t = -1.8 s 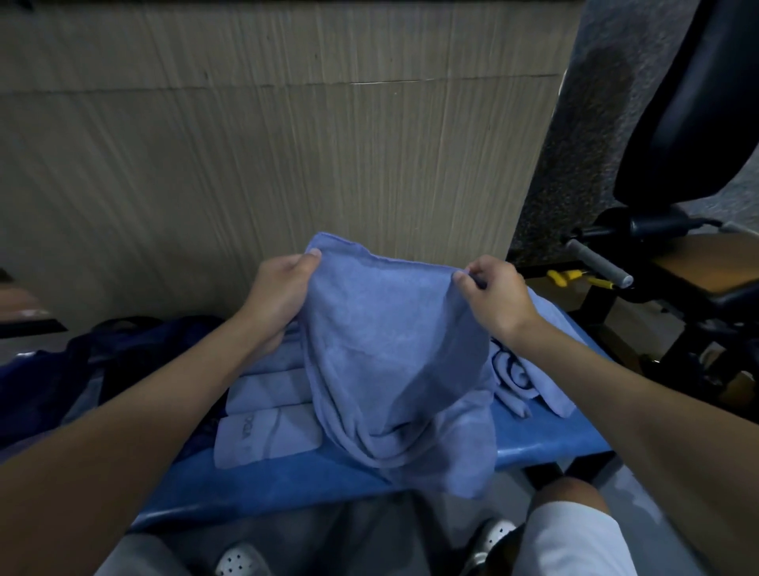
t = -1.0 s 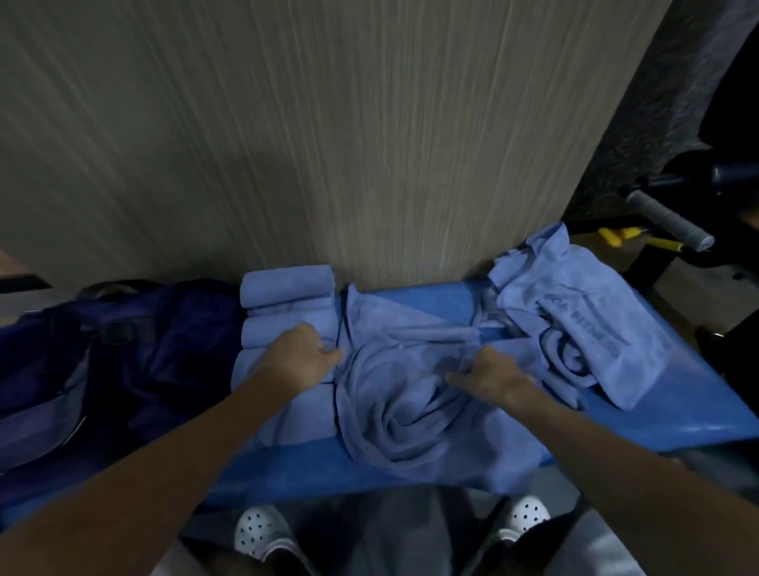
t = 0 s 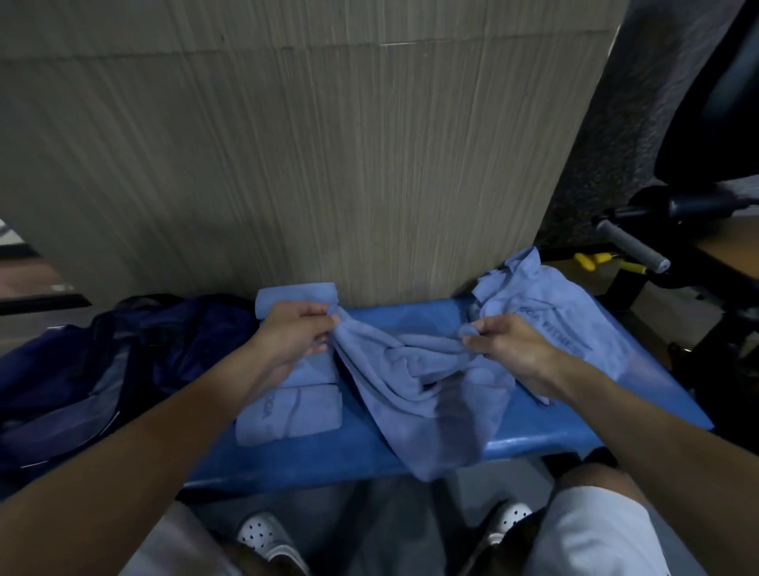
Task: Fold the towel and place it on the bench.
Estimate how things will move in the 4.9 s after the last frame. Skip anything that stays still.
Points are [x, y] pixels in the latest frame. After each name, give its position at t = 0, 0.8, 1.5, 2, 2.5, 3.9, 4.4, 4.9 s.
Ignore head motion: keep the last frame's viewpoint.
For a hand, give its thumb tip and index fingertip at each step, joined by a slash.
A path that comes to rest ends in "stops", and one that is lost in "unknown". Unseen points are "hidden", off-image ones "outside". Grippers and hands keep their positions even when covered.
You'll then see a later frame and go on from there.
light blue towel: [427, 386] [408, 376] [407, 372] [411, 376] [415, 377] [426, 355] [461, 351] [434, 370]
left hand: [336, 318]/[338, 314] [312, 306]/[315, 286] [298, 274]/[287, 274] [294, 295]/[294, 273] [294, 284]/[292, 277] [287, 269]/[294, 255] [293, 245]/[311, 244] [334, 285]/[354, 287]
right hand: [464, 339]/[464, 344] [547, 301]/[537, 284] [524, 299]/[534, 281] [548, 295]/[550, 293] [532, 311]/[532, 284] [573, 269]/[570, 277] [635, 252]/[626, 259] [527, 285]/[524, 294]

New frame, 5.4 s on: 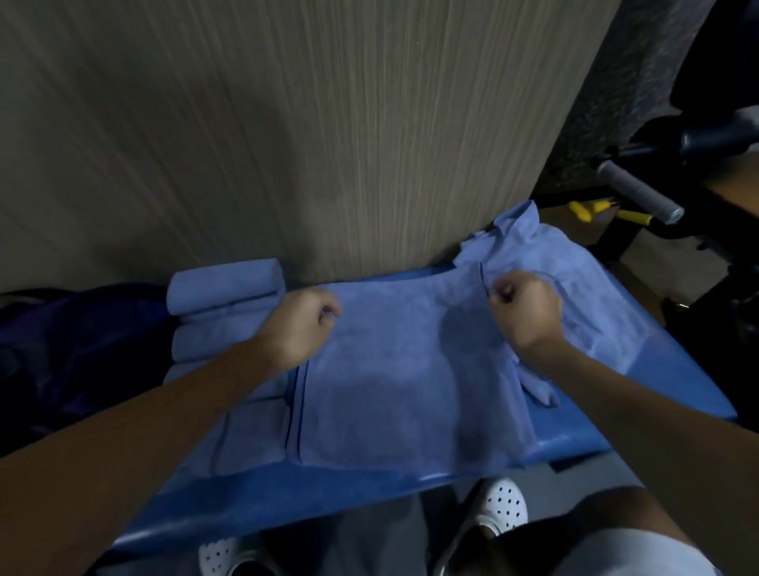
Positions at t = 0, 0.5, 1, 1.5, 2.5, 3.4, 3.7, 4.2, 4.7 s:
light blue towel: [406, 374] [414, 378] [412, 378] [410, 376] [403, 386] [410, 394] [414, 396] [415, 400] [419, 390]
left hand: [322, 312]/[334, 315] [334, 476]/[337, 449] [297, 451]/[310, 451] [293, 432]/[299, 439] [298, 467]/[281, 464] [314, 466]/[307, 482] [319, 467]/[304, 502] [329, 457]/[326, 459] [288, 415]/[289, 436]
right hand: [502, 296]/[496, 302] [523, 422]/[540, 439] [526, 428]/[550, 454] [516, 419]/[536, 442] [497, 454]/[518, 471] [540, 434]/[540, 430] [539, 437]/[540, 452] [534, 437]/[540, 441] [558, 397]/[566, 433]

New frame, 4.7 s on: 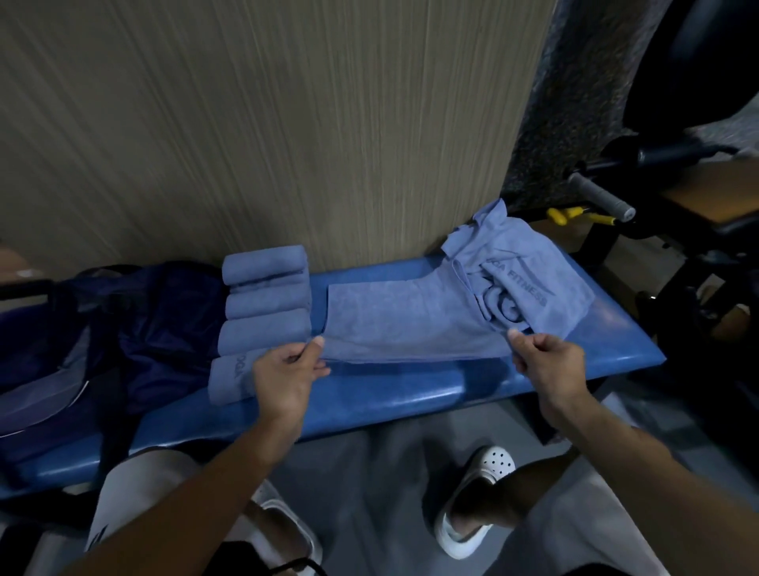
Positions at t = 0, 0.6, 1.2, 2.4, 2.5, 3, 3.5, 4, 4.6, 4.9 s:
light blue towel: [409, 321] [396, 292] [392, 239] [400, 346] stops
left hand: [318, 338]/[318, 351] [276, 245]/[273, 259] [277, 211]/[279, 210] [319, 314]/[315, 322] [322, 311]/[317, 318] [314, 322]/[308, 307] [428, 351]/[431, 320] [446, 353]/[453, 320] [474, 296]/[465, 315] [444, 310]/[441, 306]
right hand: [509, 327]/[515, 351] [519, 223]/[519, 243] [515, 197]/[508, 198] [477, 303]/[483, 313] [473, 298]/[474, 307] [479, 305]/[487, 301] [475, 328]/[493, 337] [467, 339]/[484, 349] [463, 346]/[467, 304] [447, 349]/[464, 307]

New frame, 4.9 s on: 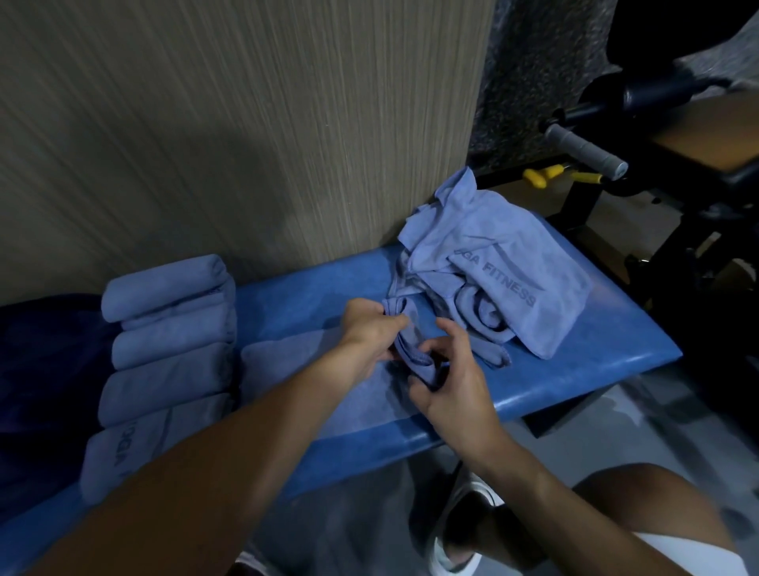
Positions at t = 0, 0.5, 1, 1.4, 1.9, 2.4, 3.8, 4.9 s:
left hand: [405, 323]/[401, 319] [380, 328]/[364, 303] [394, 386]/[377, 334] [388, 390]/[368, 334] [385, 338]/[355, 347] [371, 341]/[351, 371] [403, 386]/[379, 319] [355, 375]/[341, 330]
right hand: [410, 382]/[429, 323] [420, 421]/[390, 386] [404, 370]/[418, 342] [393, 360]/[416, 341] [395, 365]/[407, 341] [395, 361]/[407, 342] [403, 359]/[420, 341] [367, 374]/[371, 344]

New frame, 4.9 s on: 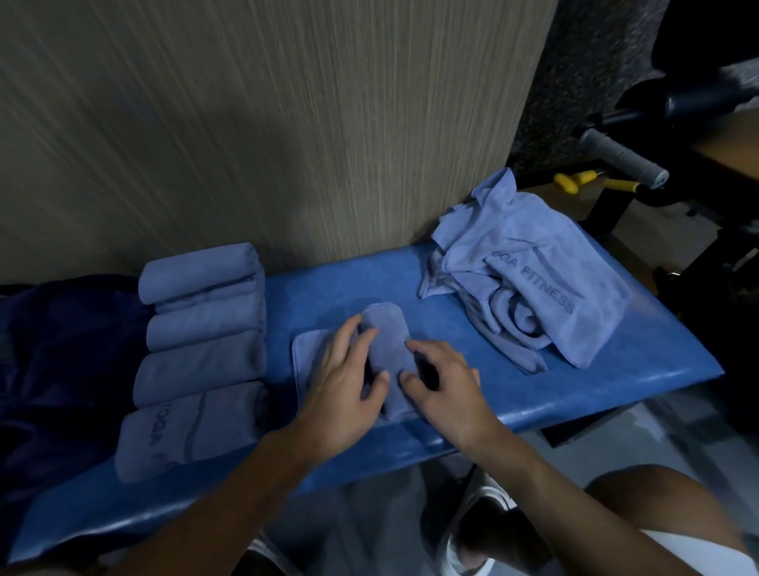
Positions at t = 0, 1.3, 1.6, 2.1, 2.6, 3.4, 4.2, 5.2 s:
light blue towel: [370, 362] [377, 356] [369, 359] [344, 370] [331, 377] [337, 375] [362, 373] [199, 300]
left hand: [390, 372]/[374, 326] [388, 393]/[362, 328] [342, 367]/[344, 355] [336, 344]/[331, 352] [319, 370]/[311, 319] [355, 387]/[359, 343] [356, 376]/[338, 351] [181, 278]/[173, 287]
right hand: [400, 371]/[403, 341] [385, 376]/[412, 328] [384, 376]/[403, 336] [382, 353]/[368, 319] [341, 412]/[369, 334] [385, 362]/[380, 333] [381, 375]/[411, 333] [250, 282]/[256, 280]

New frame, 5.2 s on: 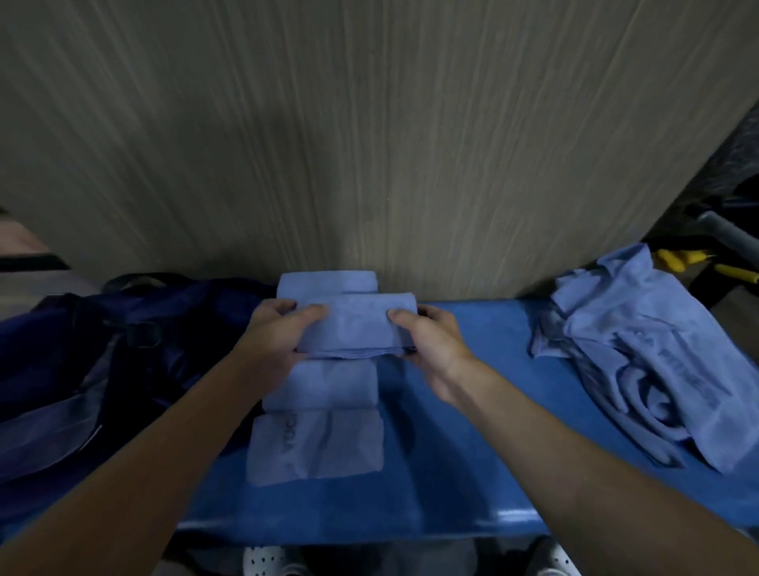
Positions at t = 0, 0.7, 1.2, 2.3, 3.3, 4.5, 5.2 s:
light blue towel: [356, 324] [323, 327] [326, 331] stops
light blue towel with printed logo: [676, 350] [676, 350] [676, 350] [676, 350] [624, 331] [618, 338] [570, 370]
left hand: [335, 300]/[311, 303] [296, 317]/[285, 319] [312, 333]/[295, 303] [318, 343]/[317, 317] [645, 347]/[637, 342] [658, 315]/[653, 319] [646, 325]/[650, 329]
right hand: [390, 314]/[391, 312] [351, 314]/[358, 321] [347, 318]/[363, 290] [346, 342]/[352, 313] [673, 387]/[682, 383] outside [744, 403]/[757, 421]

